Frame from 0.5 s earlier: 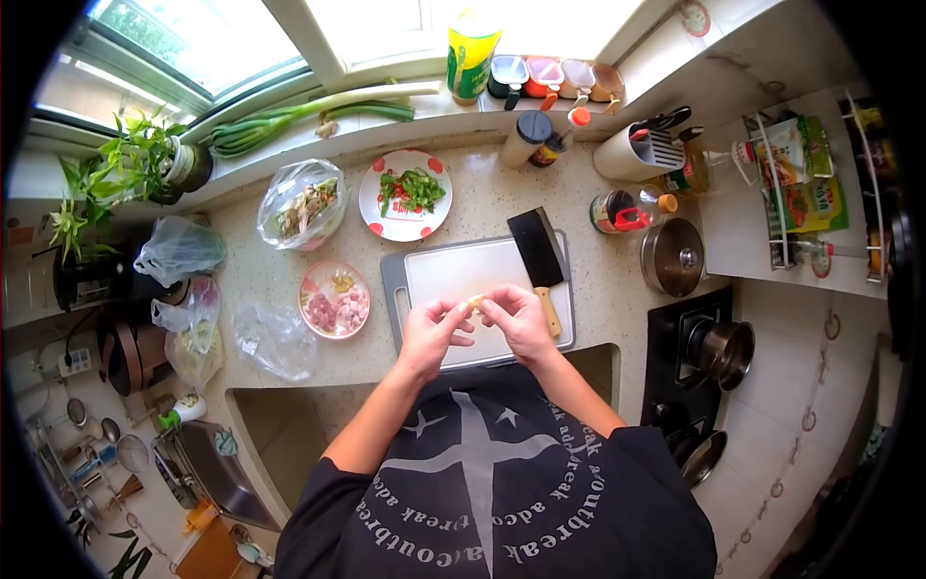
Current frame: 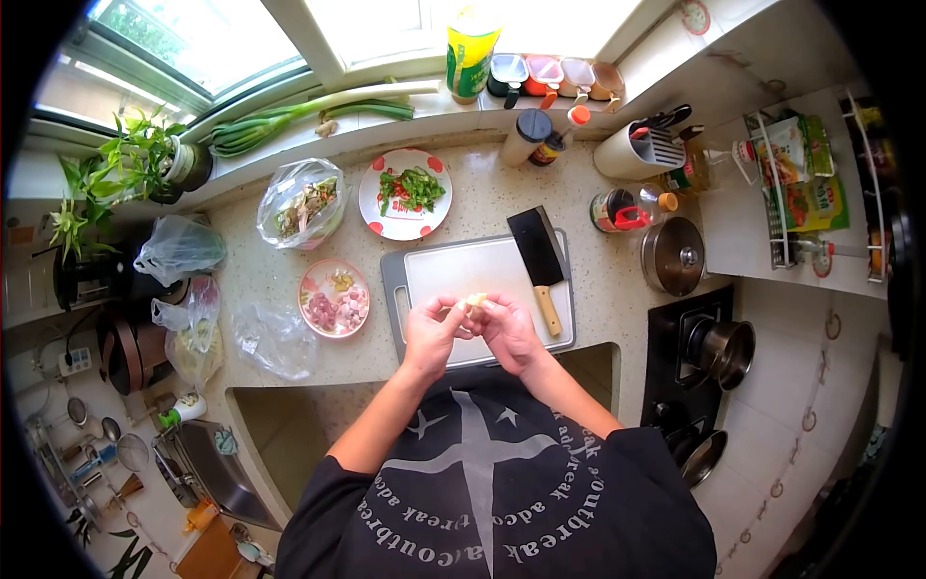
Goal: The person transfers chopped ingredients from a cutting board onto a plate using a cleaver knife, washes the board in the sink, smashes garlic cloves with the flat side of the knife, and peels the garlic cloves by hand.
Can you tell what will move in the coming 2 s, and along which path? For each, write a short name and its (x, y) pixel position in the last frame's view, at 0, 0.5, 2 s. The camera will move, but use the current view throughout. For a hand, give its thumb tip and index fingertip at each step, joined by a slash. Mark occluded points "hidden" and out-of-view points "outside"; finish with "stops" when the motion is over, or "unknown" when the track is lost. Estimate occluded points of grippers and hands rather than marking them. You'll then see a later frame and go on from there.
garlic clove: (475, 301) (476, 303) (456, 270)
left hand: (465, 303)/(468, 304) (466, 313)/(466, 311) (405, 303)/(408, 304)

